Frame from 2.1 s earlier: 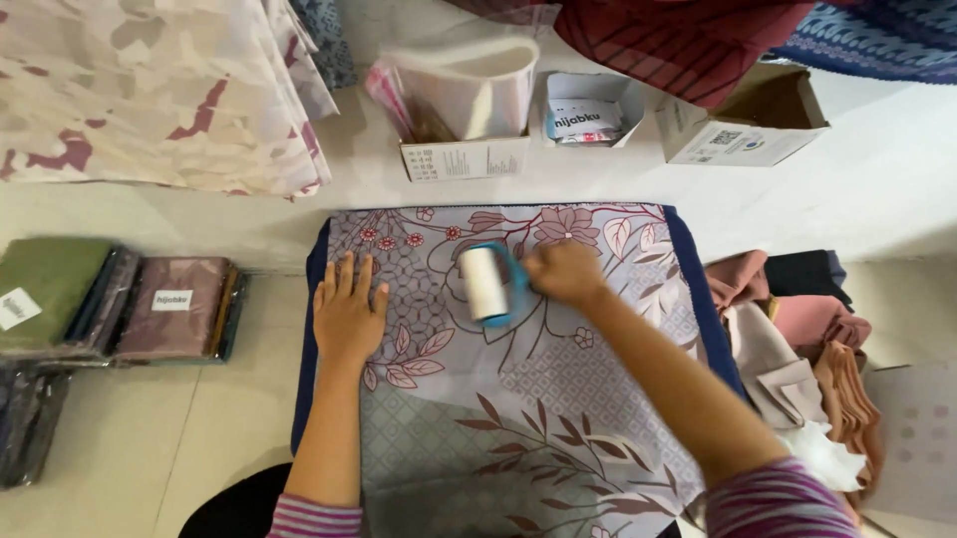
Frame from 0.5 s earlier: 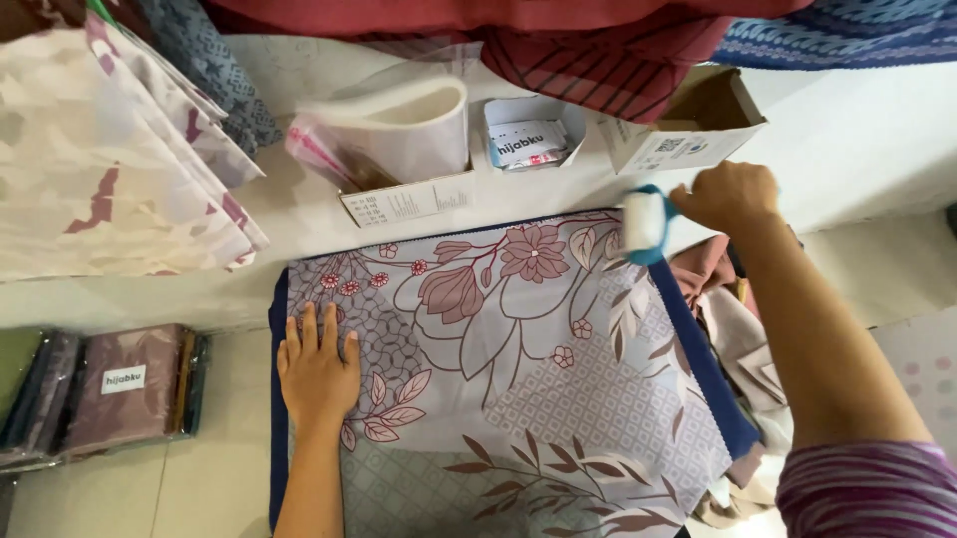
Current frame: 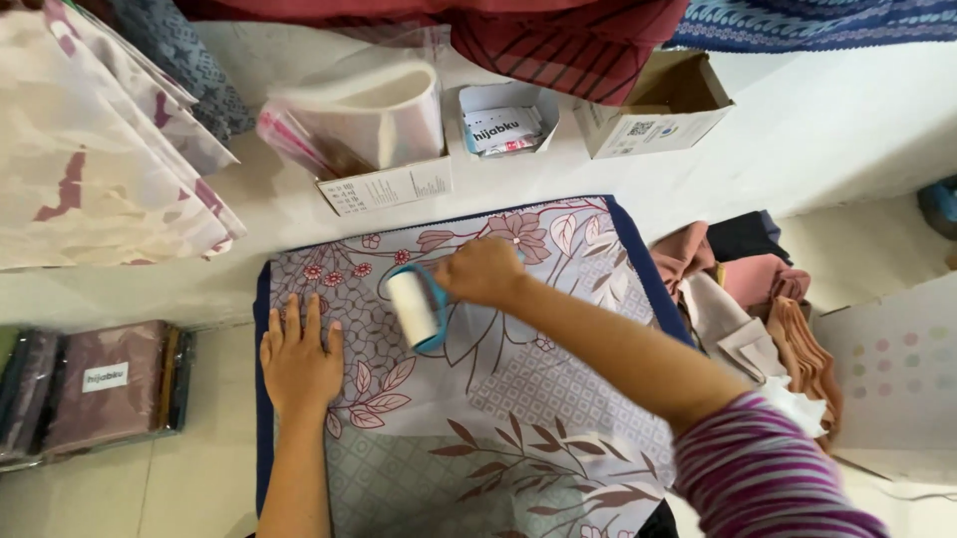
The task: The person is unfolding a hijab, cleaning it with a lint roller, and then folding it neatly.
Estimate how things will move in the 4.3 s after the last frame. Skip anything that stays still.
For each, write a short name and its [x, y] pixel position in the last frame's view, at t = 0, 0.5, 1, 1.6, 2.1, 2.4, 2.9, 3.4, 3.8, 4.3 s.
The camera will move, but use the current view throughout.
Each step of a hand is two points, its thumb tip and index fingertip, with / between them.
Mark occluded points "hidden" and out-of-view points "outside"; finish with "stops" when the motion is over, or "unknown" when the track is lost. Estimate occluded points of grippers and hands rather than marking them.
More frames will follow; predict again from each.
blue lint roller with white roll: [428, 302] [665, 249] [418, 343] [543, 312] [519, 330] [676, 309] [697, 85] [671, 103] [675, 119] [675, 119]
grey and mauve floral hijab: [471, 377] [471, 377] [471, 377] [471, 377] [471, 377] [471, 377] [471, 377] [471, 377] [467, 410] [473, 405]
left hand: [338, 328]/[314, 300] [338, 327]/[314, 299] [327, 324]/[304, 296] [332, 325]/[306, 298] [316, 328]/[288, 303] [328, 324]/[302, 298] [322, 326]/[295, 300] [317, 326]/[290, 299] [291, 395]/[281, 379] outside
right hand: [444, 267]/[467, 275] [675, 226]/[701, 233] [443, 317]/[466, 323] [569, 298]/[599, 308] [548, 316]/[568, 317] [715, 293]/[737, 302] [742, 119]/[732, 143] [748, 76]/[718, 123] [690, 365]/[694, 367] [697, 458]/[687, 451]

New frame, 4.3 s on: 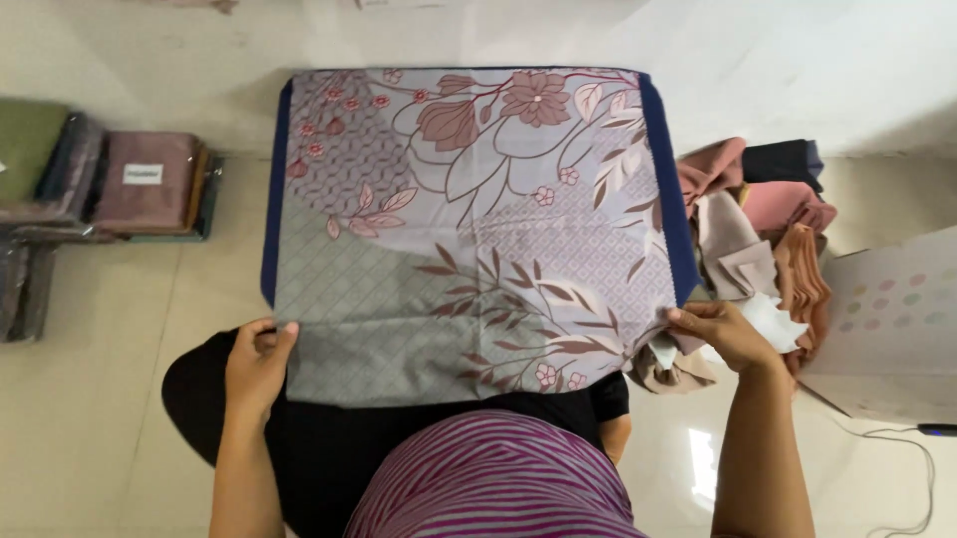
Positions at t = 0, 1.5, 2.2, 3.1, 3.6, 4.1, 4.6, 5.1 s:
grey and mauve floral hijab: [471, 247] [485, 228] [441, 201] [437, 170] [448, 194] [461, 206] [469, 223] [476, 231]
left hand: [290, 333]/[276, 326] [198, 233]/[204, 237] [271, 73]/[270, 83] [277, 251]/[269, 280] [331, 304]/[323, 310] [278, 294]/[278, 294] [292, 308]/[272, 294] [305, 319]/[300, 328]
right hand: [672, 318]/[664, 316] [761, 196]/[755, 200] [629, 73]/[629, 92] [565, 211]/[559, 194] [486, 257]/[475, 238] [633, 268]/[626, 270] [693, 311]/[675, 302] [682, 332]/[689, 327]

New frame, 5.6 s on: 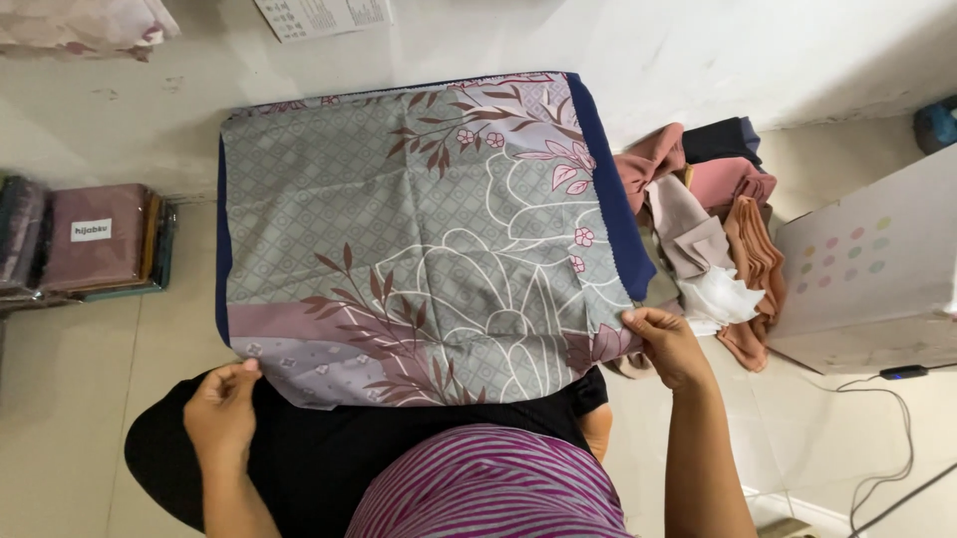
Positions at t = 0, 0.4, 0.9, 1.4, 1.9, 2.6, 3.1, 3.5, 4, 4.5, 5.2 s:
left hand: [251, 366]/[251, 373] [264, 365]/[258, 369] [234, 381]/[226, 385] [226, 384]/[228, 384] [219, 386]/[222, 391] [212, 393]/[214, 394] [248, 347]/[220, 340] [334, 273]/[316, 242] [361, 202]/[350, 169] [281, 198]/[257, 170] [265, 197]/[227, 169]
right hand: [634, 318]/[627, 320] [632, 310]/[633, 316] [633, 320]/[636, 325] [624, 325]/[632, 331] [634, 322]/[632, 327] [627, 322]/[628, 330] [607, 274]/[627, 263] [476, 252]/[478, 210] [395, 209]/[390, 166] [597, 93]/[635, 79] outside

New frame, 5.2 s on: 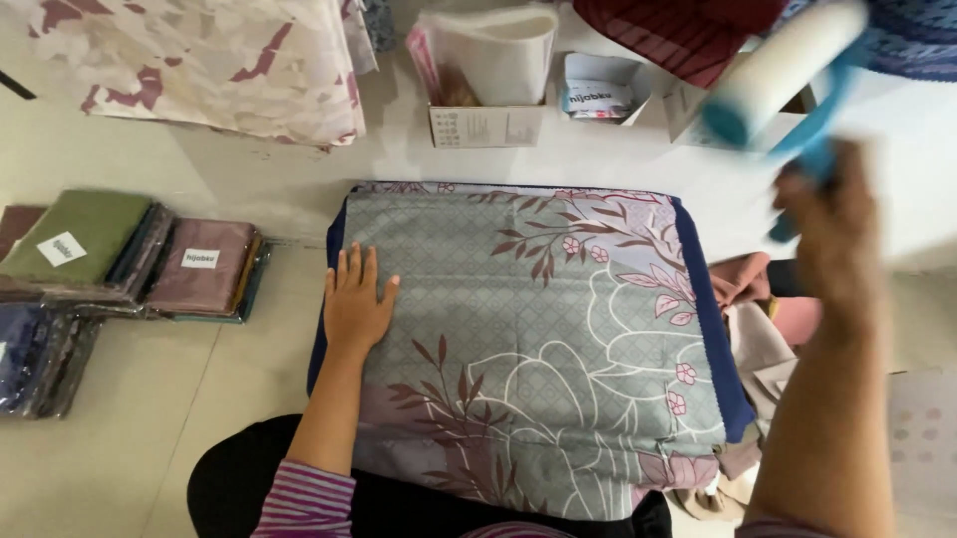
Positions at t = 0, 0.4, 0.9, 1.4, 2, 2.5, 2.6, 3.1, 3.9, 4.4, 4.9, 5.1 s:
blue lint roller with white roll: [800, 102] [438, 282] [648, 262] [471, 246] [664, 236] [505, 287] [436, 298] [655, 287] [464, 328] [675, 321] [465, 355] [611, 351]
left hand: [393, 281]/[367, 249] [376, 272]/[367, 249] [380, 277]/[372, 250] [393, 245]/[384, 221] [389, 242]/[382, 216] [391, 239]/[385, 214] [391, 239]/[385, 214] [393, 242]/[385, 217] [373, 308]/[375, 277] stops
right hand: [791, 180]/[797, 157] [456, 259]/[483, 277] [668, 252]/[687, 263] [497, 230]/[517, 237] [686, 214]/[705, 237] [531, 264]/[544, 264] [461, 275]/[482, 284] [677, 280]/[696, 290] [487, 312]/[505, 321] [701, 304]/[733, 333] [496, 343]/[513, 351] [641, 344]/[665, 358]

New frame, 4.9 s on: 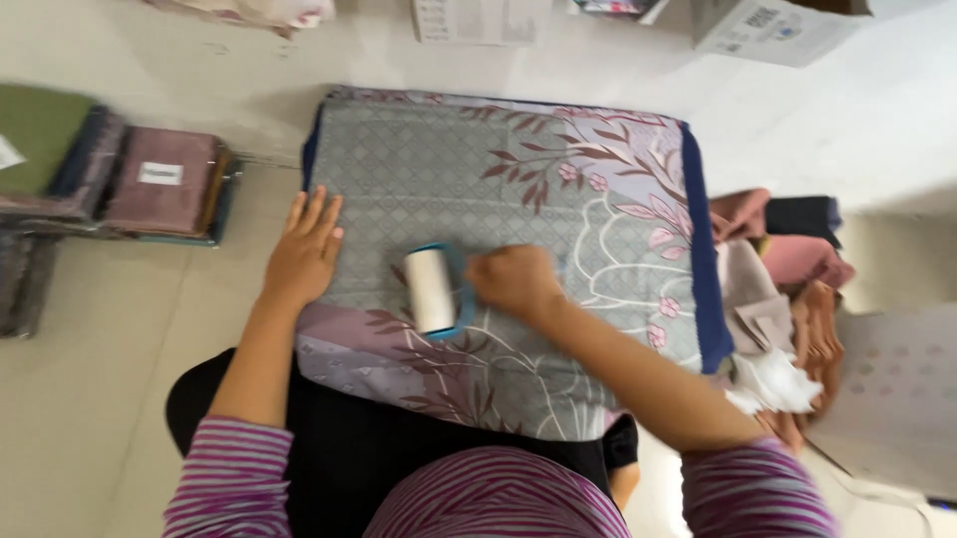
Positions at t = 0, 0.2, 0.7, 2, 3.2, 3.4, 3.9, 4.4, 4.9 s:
blue lint roller with white roll: [447, 287] [603, 285] [788, 212] hidden [837, 42] stops
grey and mauve floral hijab: [493, 262] [493, 262] [493, 262] [501, 278] [529, 236] [510, 212] [496, 222] [502, 216] [502, 216]
left hand: [339, 234]/[339, 200] [345, 237]/[343, 203] [353, 246]/[351, 211] [273, 351]/[287, 347] [201, 106]/[203, 117] [258, 64]/[258, 76] [326, 111]/[320, 113] [303, 208]/[292, 203] [315, 334]/[305, 310]
right hand: [480, 275]/[498, 283] [635, 278]/[659, 293] [839, 210]/[811, 262] [747, 401]/[732, 404] [859, 150]/[846, 154] [763, 97]/[754, 117] [671, 129]/[674, 142] [718, 206]/[727, 217] [683, 324]/[710, 305]

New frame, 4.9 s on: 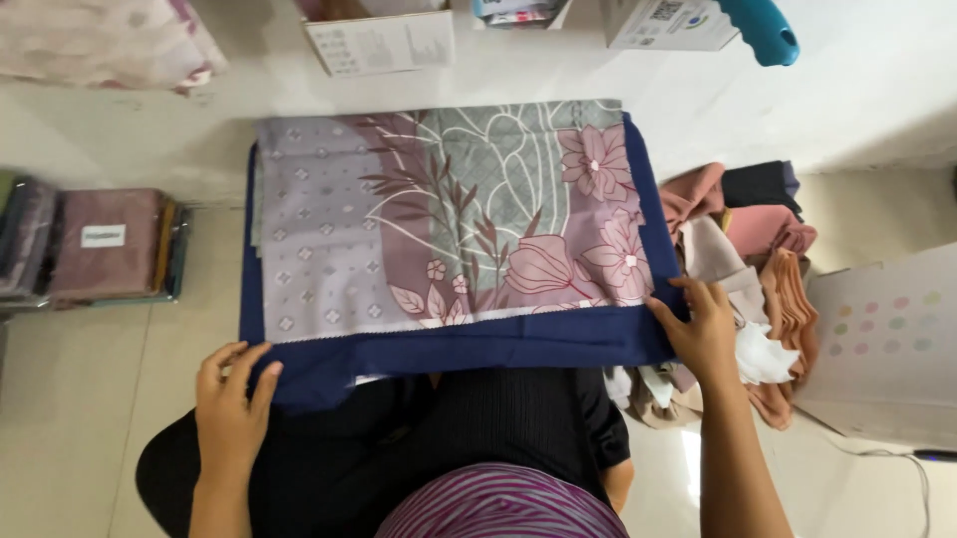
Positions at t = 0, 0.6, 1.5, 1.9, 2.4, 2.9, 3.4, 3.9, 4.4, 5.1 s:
grey and mauve floral hijab: [452, 218] [452, 218] [464, 229] [465, 232] [462, 234] [465, 238] [466, 238] [459, 237] [468, 240] [454, 236]
left hand: [278, 372]/[265, 349] [269, 368]/[263, 361] [282, 306]/[266, 320] [285, 317]/[258, 318] [262, 320]/[253, 319] [263, 323]/[255, 317] [262, 324]/[256, 317] [260, 326]/[253, 317] [255, 324]/[242, 317] [266, 330]/[251, 309]
right hand: [651, 305]/[675, 283] [687, 295]/[709, 289] [660, 276]/[666, 281] [664, 289]/[675, 269] [654, 293]/[664, 282] [669, 278]/[666, 279] [675, 284]/[675, 284] [658, 302]/[667, 292] [681, 290]/[683, 288] [657, 284]/[676, 274]

